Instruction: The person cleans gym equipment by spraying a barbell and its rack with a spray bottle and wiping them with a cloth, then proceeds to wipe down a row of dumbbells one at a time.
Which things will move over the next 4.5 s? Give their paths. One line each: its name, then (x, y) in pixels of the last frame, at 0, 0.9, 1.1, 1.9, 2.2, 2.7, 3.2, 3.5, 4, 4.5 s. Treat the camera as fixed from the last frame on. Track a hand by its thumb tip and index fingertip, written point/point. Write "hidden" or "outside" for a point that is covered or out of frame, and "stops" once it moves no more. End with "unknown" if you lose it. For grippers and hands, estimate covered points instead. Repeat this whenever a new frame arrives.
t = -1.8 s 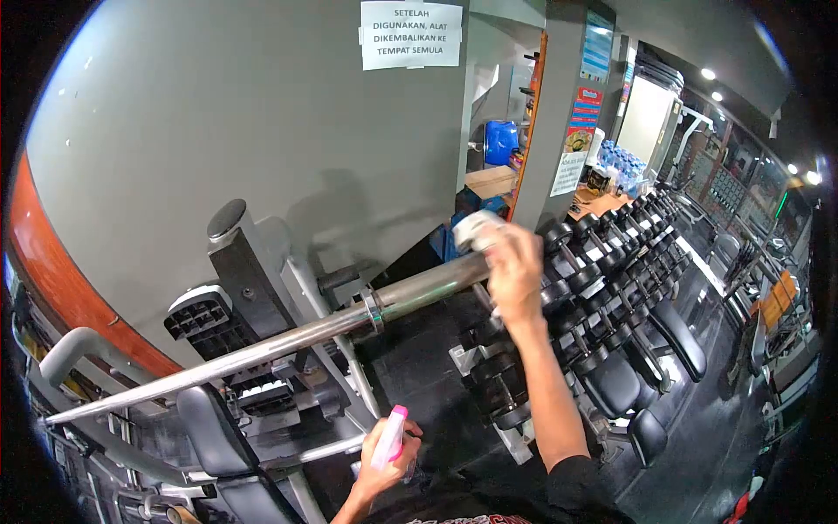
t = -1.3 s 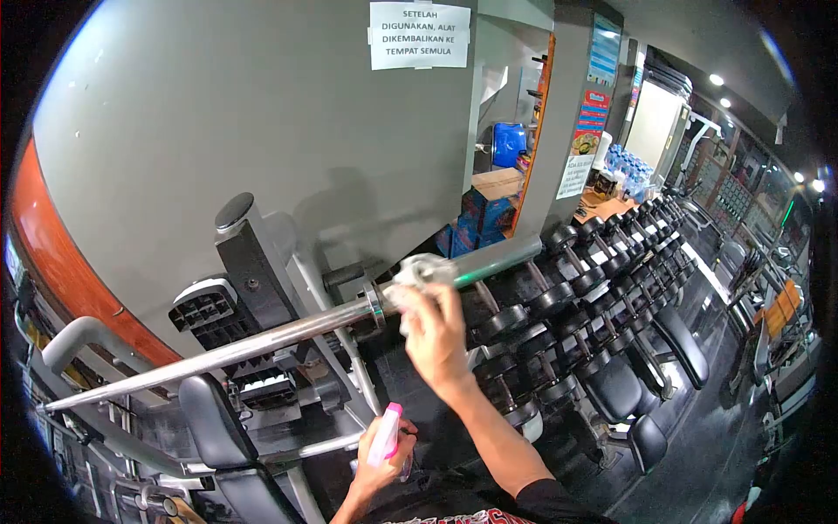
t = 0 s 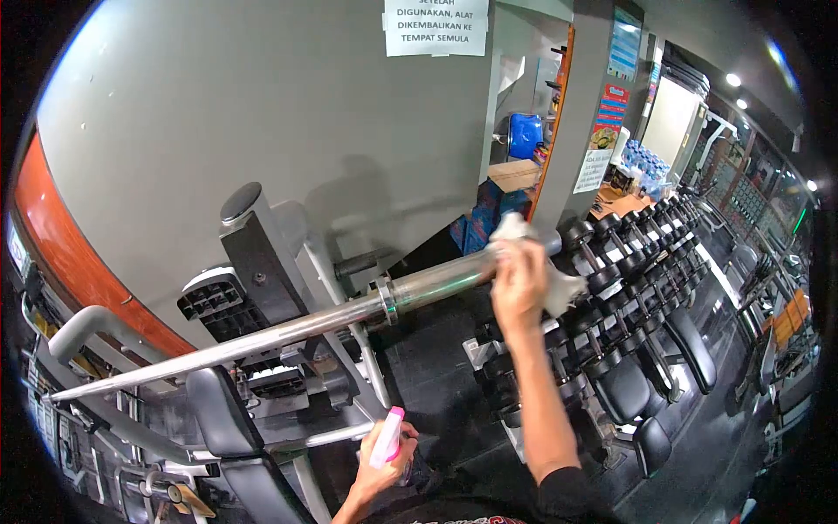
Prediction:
off-white cleaning cloth: (526, 249) (538, 240) (540, 224) (536, 224) (533, 237) (525, 262) (527, 214) (511, 238) (517, 252) (521, 237)
left hand: (414, 440)/(408, 433) (418, 437)/(409, 431) (416, 438)/(408, 432) (418, 443)/(412, 438) (420, 444)/(413, 437) (421, 441)/(415, 433) (424, 437)/(418, 432) (417, 437)/(409, 431) (395, 433)/(389, 425) (397, 441)/(392, 435)
right hand: (503, 259)/(502, 243) (543, 216)/(542, 212) (553, 232)/(554, 223) (541, 203)/(540, 196) (539, 212)/(540, 209) (472, 262)/(471, 250) (555, 201)/(552, 185) (510, 230)/(522, 218) (508, 232)/(518, 232) (529, 231)/(542, 211)

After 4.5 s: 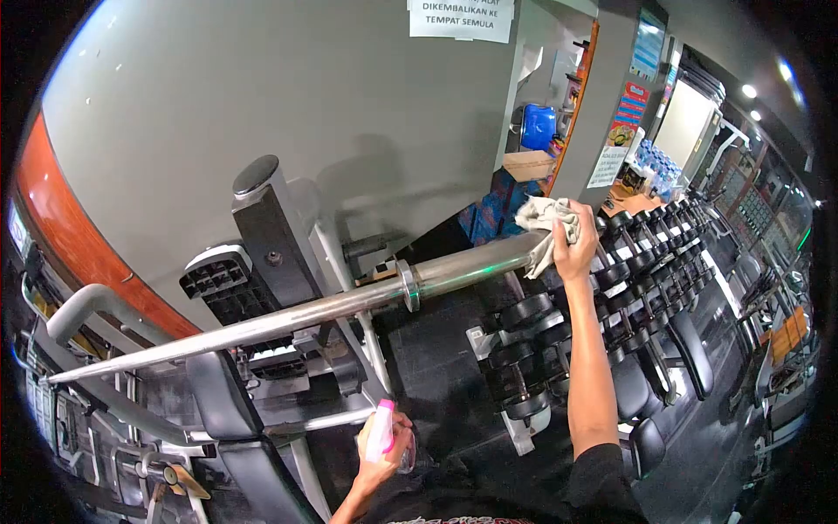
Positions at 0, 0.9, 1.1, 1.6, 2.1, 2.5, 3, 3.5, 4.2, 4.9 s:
off-white cleaning cloth: (545, 228) (406, 264) (507, 219) (539, 221) (465, 241) (529, 233) (430, 268) (510, 245) (557, 225) (560, 233)
clear spray bottle with pink nozzle: (386, 436) (388, 449) (385, 448) (380, 441) (386, 441) (388, 446) (396, 439) (380, 433) (384, 429) (404, 429)
left hand: (408, 432)/(403, 425) (408, 443)/(402, 438) (404, 443)/(399, 437) (401, 437)/(395, 429) (406, 438)/(399, 429) (408, 441)/(402, 437) (418, 434)/(412, 427) (400, 429)/(395, 425) (403, 422)/(397, 415) (425, 422)/(417, 418)
right hand: (553, 223)/(567, 204) (415, 281)/(413, 250) (536, 206)/(549, 189) (550, 208)/(554, 197) (473, 253)/(482, 226) (555, 223)/(563, 208) (435, 304)/(439, 269) (521, 246)/(530, 219) (568, 225)/(571, 206) (555, 259)/(561, 234)

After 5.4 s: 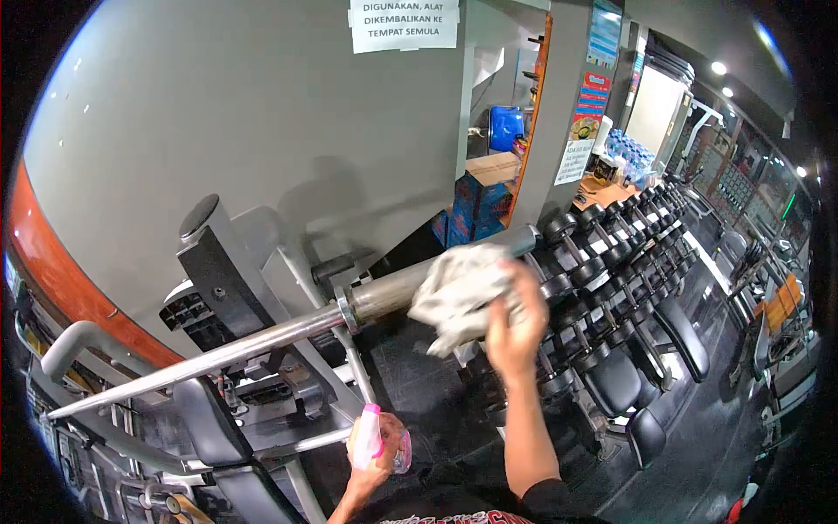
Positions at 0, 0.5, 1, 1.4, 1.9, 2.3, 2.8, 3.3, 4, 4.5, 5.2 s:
off-white cleaning cloth: (461, 295) (335, 278) (451, 245) (452, 241) (453, 241) (479, 248) (349, 175) (253, 262) (180, 238) (214, 231) (219, 241)
clear spray bottle with pink nozzle: (375, 440) (367, 422) (344, 390) (298, 374) (302, 347) (310, 338) (322, 354) (313, 379) (297, 355) (302, 359) (231, 299)
left hand: (397, 436)/(388, 429) (385, 414)/(376, 409) (379, 381)/(347, 369) (315, 348)/(299, 355) (316, 321)/(304, 328) (325, 312)/(315, 319) (341, 324)/(310, 327) (335, 343)/(300, 353) (321, 322)/(295, 331) (325, 329)/(298, 338) (255, 274)/(201, 297)
right hand: (498, 296)/(500, 265) (337, 324)/(315, 296) (465, 199)/(467, 189) (470, 206)/(464, 192) (469, 213)/(465, 199) (506, 211)/(491, 189) (355, 133)/(332, 125) (276, 307)/(256, 307) (206, 230)/(174, 238) (250, 265)/(232, 254) (247, 266)/(225, 248)

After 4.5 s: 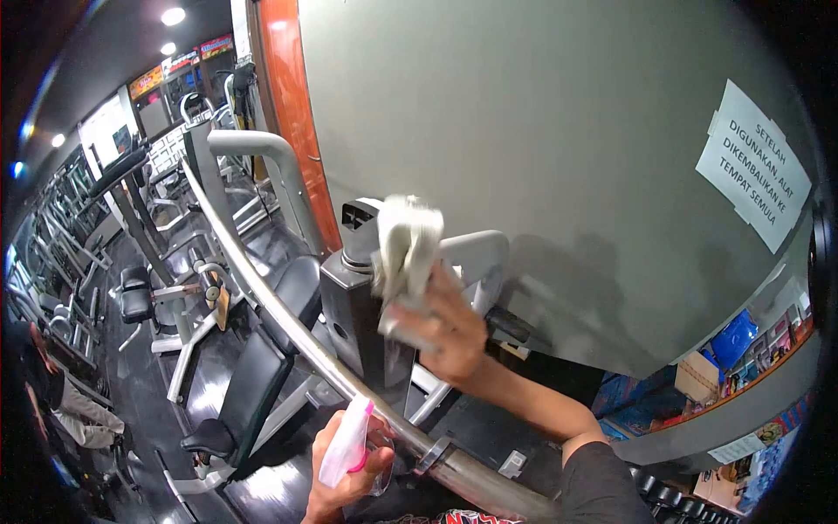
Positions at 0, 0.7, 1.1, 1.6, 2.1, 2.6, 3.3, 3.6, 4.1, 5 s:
off-white cleaning cloth: (406, 255) (403, 270) (427, 365) (448, 246) (497, 239) (503, 232) (497, 250) (480, 247) (503, 257) (465, 302)
clear spray bottle with pink nozzle: (354, 447) (297, 431) (344, 399) (392, 383) (417, 389) (415, 391) (407, 384) (409, 387) (411, 392) (407, 399)
left hand: (395, 454)/(376, 424) (333, 456)/(290, 365) (397, 403)/(345, 337) (444, 389)/(400, 344) (455, 405)/(432, 358) (455, 405)/(428, 358) (449, 395)/(424, 351) (448, 396)/(424, 353) (457, 401)/(423, 356) (452, 409)/(418, 362)
right hand: (411, 321)/(395, 307) (409, 315)/(396, 293) (442, 374)/(429, 360) (469, 271)/(452, 229) (517, 239)/(506, 224) (502, 246)/(507, 224) (506, 263)/(506, 237) (479, 277)/(482, 245) (478, 284)/(482, 270) (473, 294)/(476, 286)

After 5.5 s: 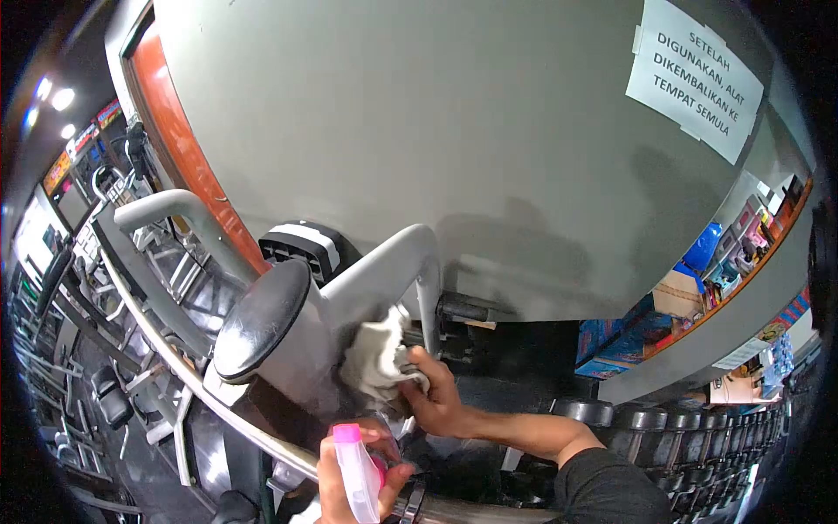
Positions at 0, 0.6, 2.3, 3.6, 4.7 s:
off-white cleaning cloth: (380, 359) (386, 280) (392, 297) (439, 272) (432, 286)
clear spray bottle with pink nozzle: (363, 472) (370, 472) (369, 472) (382, 468) (381, 466)
left hand: (413, 469)/(362, 433) (413, 471)/(368, 437) (413, 471)/(370, 437) (425, 466)/(382, 433) (419, 463)/(387, 432)
right hand: (395, 382)/(391, 357) (378, 329)/(380, 293) (372, 341)/(371, 308) (439, 265)/(448, 257) (427, 279)/(424, 275)

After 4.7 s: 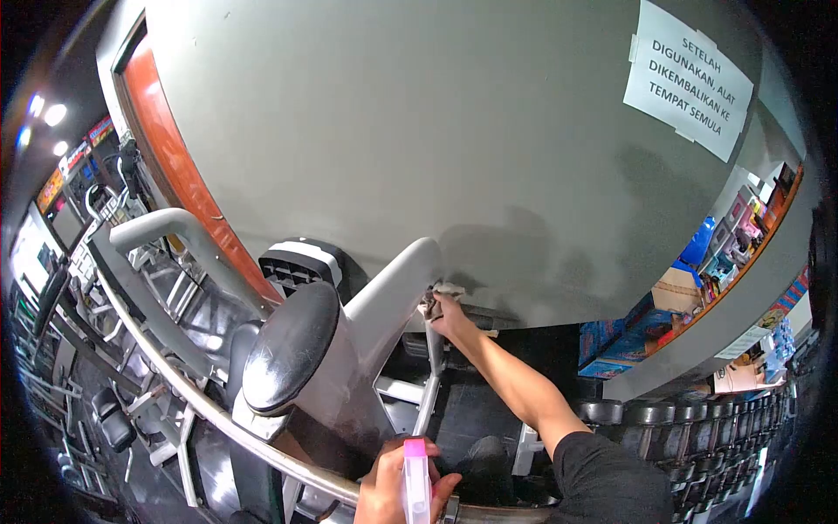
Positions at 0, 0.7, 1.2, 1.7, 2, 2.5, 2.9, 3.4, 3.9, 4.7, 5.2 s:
off-white cleaning cloth: (437, 299) (411, 378) (360, 295) (411, 241) (409, 243) (392, 263) (379, 274) (427, 239) (451, 256) (436, 290) (402, 376)
clear spray bottle with pink nozzle: (418, 482) (416, 481) (418, 483) (421, 486) (422, 485) (423, 485) (423, 486) (423, 486) (423, 485) (427, 484) (433, 471)
right hand: (433, 292)/(429, 288) (399, 389)/(396, 373) (400, 336)/(387, 291) (440, 243)/(432, 225) (427, 230)/(414, 214) (408, 247)/(397, 216) (385, 272)/(374, 254) (438, 239)/(435, 231) (447, 266)/(441, 264) (445, 286)/(445, 279) (417, 355)/(406, 366)

